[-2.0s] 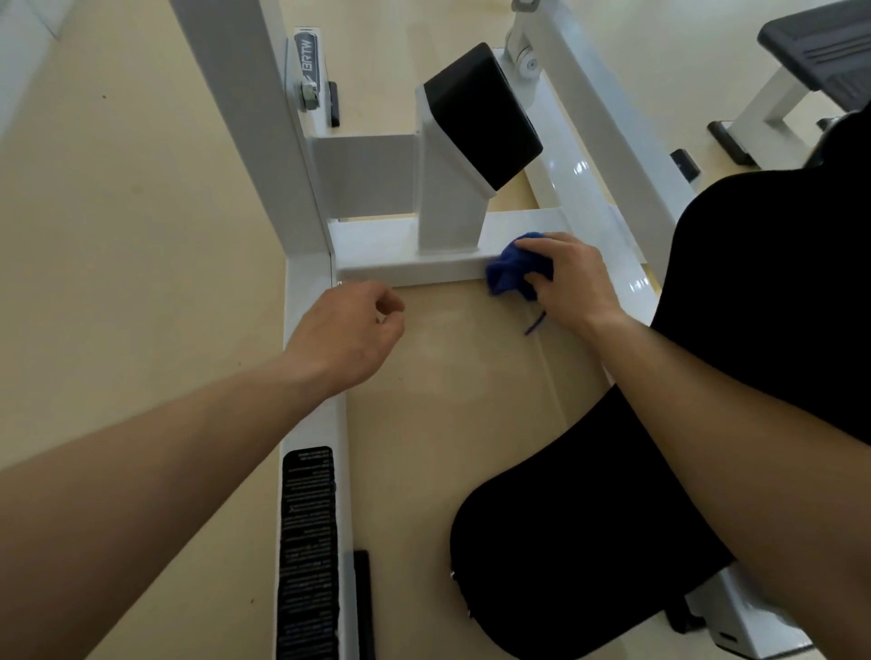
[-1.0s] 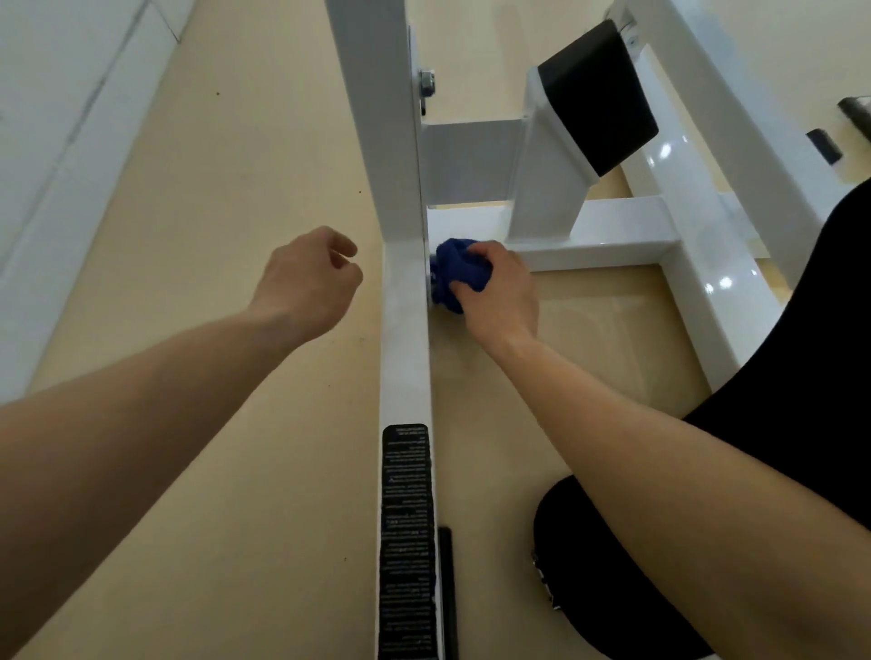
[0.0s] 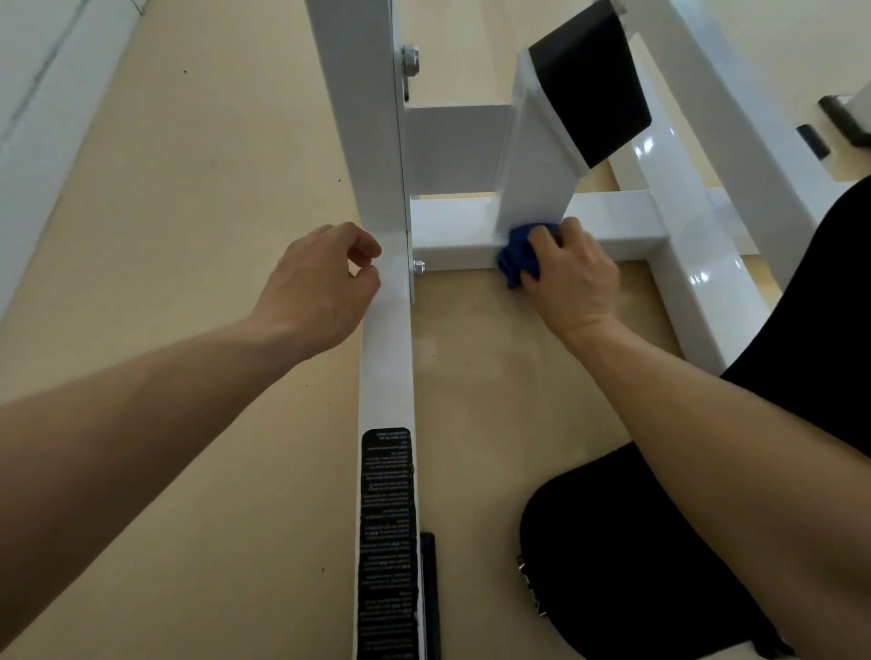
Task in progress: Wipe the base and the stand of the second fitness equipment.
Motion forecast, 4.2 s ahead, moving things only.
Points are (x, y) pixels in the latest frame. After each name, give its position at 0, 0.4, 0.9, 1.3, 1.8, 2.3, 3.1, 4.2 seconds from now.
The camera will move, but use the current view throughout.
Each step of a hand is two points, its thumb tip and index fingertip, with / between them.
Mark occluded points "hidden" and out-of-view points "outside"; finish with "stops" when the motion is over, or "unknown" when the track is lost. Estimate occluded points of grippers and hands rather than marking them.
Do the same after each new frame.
blue cleaning cloth: (524, 253) (570, 254) (643, 241) (620, 229) (651, 281) (431, 357) (443, 417) hidden
left hand: (365, 261)/(375, 245) (450, 272)/(458, 266) (455, 272)/(463, 265) (457, 275)/(464, 269) (444, 296)/(450, 287) (358, 341)/(373, 308) (363, 362)/(371, 329) unknown
right hand: (527, 264)/(543, 248) (580, 269)/(592, 249) (667, 243)/(684, 223) (625, 248)/(626, 213) (661, 301)/(651, 294) (445, 362)/(429, 349) (456, 422)/(422, 388) unknown

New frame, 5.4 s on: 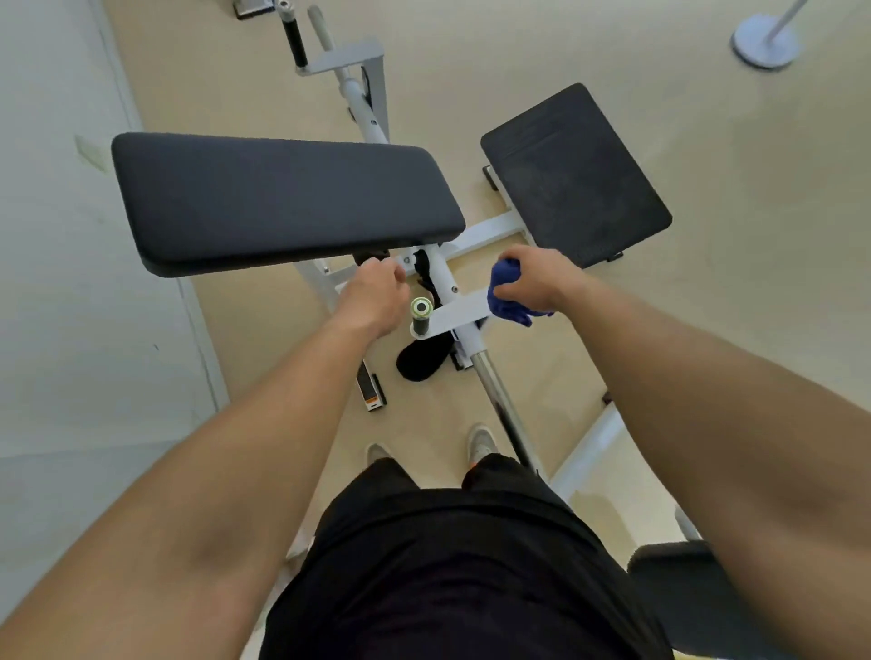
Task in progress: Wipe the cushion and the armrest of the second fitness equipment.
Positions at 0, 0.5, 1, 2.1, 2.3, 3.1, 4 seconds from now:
blue cleaning cloth: (508, 291) (545, 304) (553, 315) (514, 286) (508, 322) (522, 252) (541, 255)
left hand: (401, 279)/(402, 273) (434, 284)/(434, 288) (455, 338)/(451, 338) (480, 375)/(470, 375) (491, 403)/(476, 407) (529, 302)/(506, 314) (554, 293)/(549, 301)
right hand: (503, 289)/(501, 273) (542, 305)/(541, 284) (554, 319)/(541, 301) (518, 287)/(498, 284) (510, 327)/(480, 322) (527, 246)/(505, 252) (521, 218)/(511, 231)

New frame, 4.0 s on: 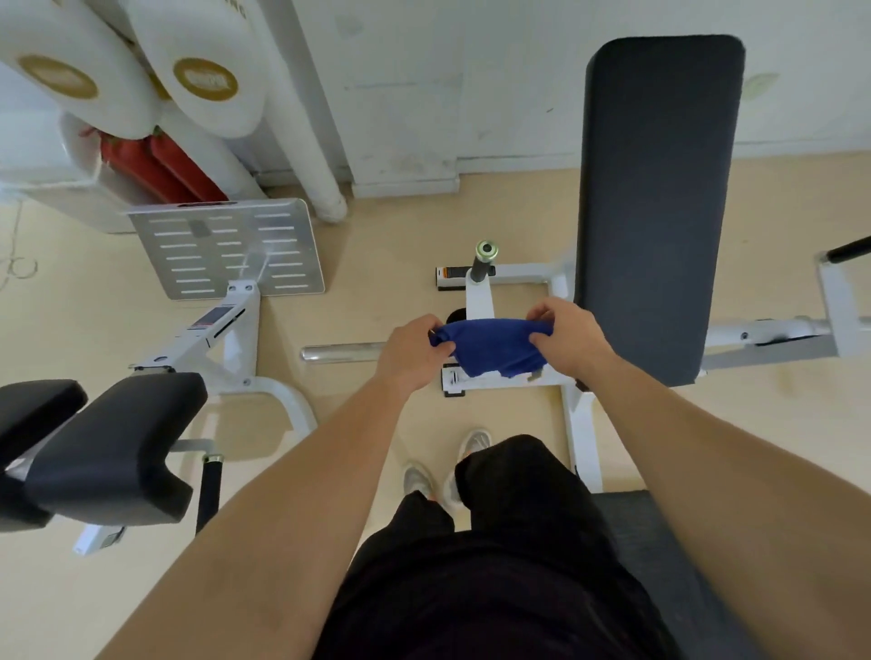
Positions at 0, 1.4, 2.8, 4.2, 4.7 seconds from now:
blue cleaning cloth: (493, 346) (500, 343) (485, 325) (591, 305) (600, 310)
left hand: (448, 343)/(443, 339) (481, 352)/(472, 347) (473, 322)/(472, 311) (570, 308)/(569, 283) (573, 313)/(564, 313)
right hand: (540, 334)/(529, 319) (528, 333)/(509, 326) (487, 320)/(492, 317) (606, 291)/(596, 281) (612, 291)/(604, 278)

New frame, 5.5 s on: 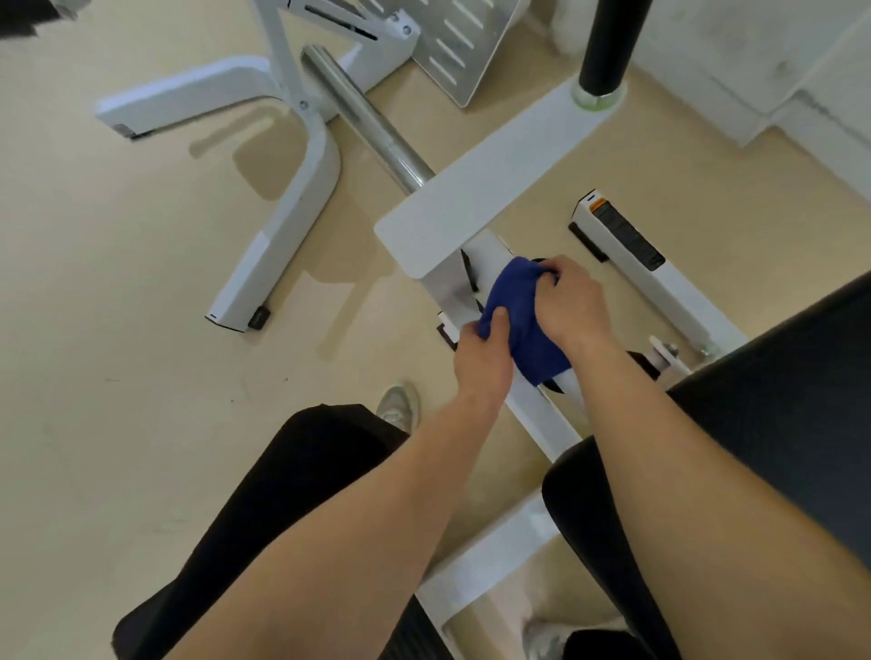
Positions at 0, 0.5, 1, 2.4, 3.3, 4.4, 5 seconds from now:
blue cleaning cloth: (523, 318) (527, 328) (528, 325) (563, 365) (524, 382) (426, 286) (424, 290)
left hand: (500, 306)/(500, 339) (490, 308)/(504, 326) (514, 346)/(491, 311) (557, 376)/(532, 336) (506, 367)/(507, 360) (395, 255)/(403, 224) (400, 266)/(414, 262)
right hand: (549, 271)/(540, 265) (538, 276)/(546, 289) (540, 300)/(544, 272) (551, 354)/(566, 298) (519, 349)/(536, 328) (447, 281)/(459, 265) (429, 296)/(448, 279)

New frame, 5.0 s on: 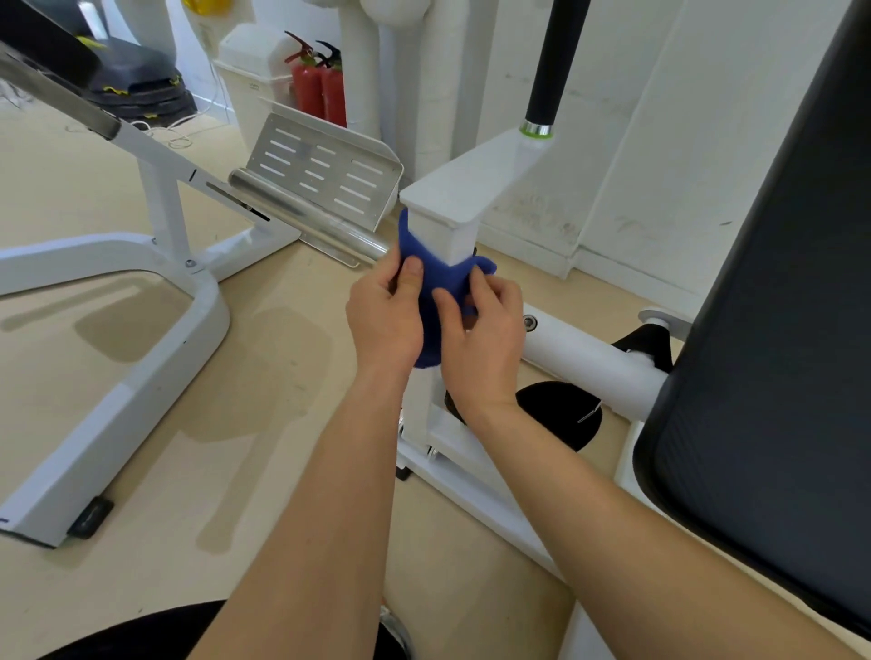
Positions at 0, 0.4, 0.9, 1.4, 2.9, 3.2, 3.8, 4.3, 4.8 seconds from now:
blue cleaning cloth: (437, 287) (441, 289) (433, 330) (428, 372) (422, 426) (485, 453) (486, 459) (495, 462) (486, 459)
left hand: (409, 261)/(432, 244) (405, 272)/(425, 266) (407, 315)/(426, 296) (402, 358)/(419, 353) (397, 409)/(411, 415) (471, 458)/(483, 449) (488, 470)/(474, 447) (489, 465)/(484, 467) (472, 462)/(471, 467)
right hand: (443, 293)/(456, 278) (443, 297)/(479, 267) (432, 337)/(453, 318) (432, 375)/(456, 358) (424, 427)/(429, 418) (490, 458)/(489, 446) (509, 479)/(516, 456) (516, 448)/(524, 418) (506, 462)/(505, 440)

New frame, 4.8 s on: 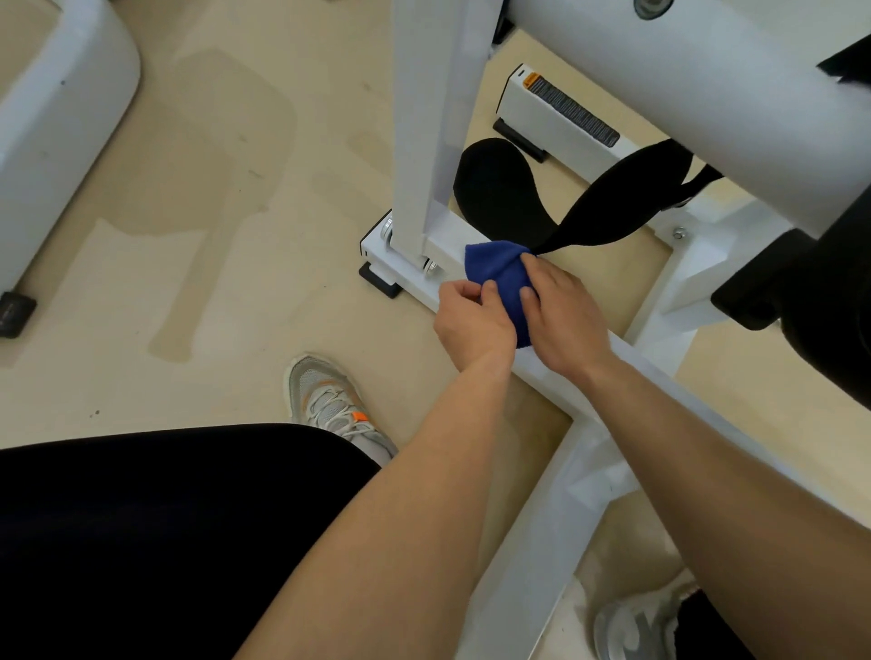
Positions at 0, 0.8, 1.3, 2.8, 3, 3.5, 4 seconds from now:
blue cleaning cloth: (501, 279) (462, 247) (518, 290) (584, 320) (619, 347) (591, 332) (665, 385)
left hand: (482, 281)/(480, 288) (469, 266)/(464, 267) (524, 310)/(514, 303) (559, 343)/(583, 299) (592, 361)/(613, 321) (573, 341)/(586, 301) (634, 400)/(657, 358)
right hand: (527, 283)/(528, 256) (485, 270)/(480, 225) (547, 315)/(537, 274) (574, 368)/(615, 324) (611, 387)/(647, 349) (589, 361)/(619, 327) (656, 410)/(684, 384)

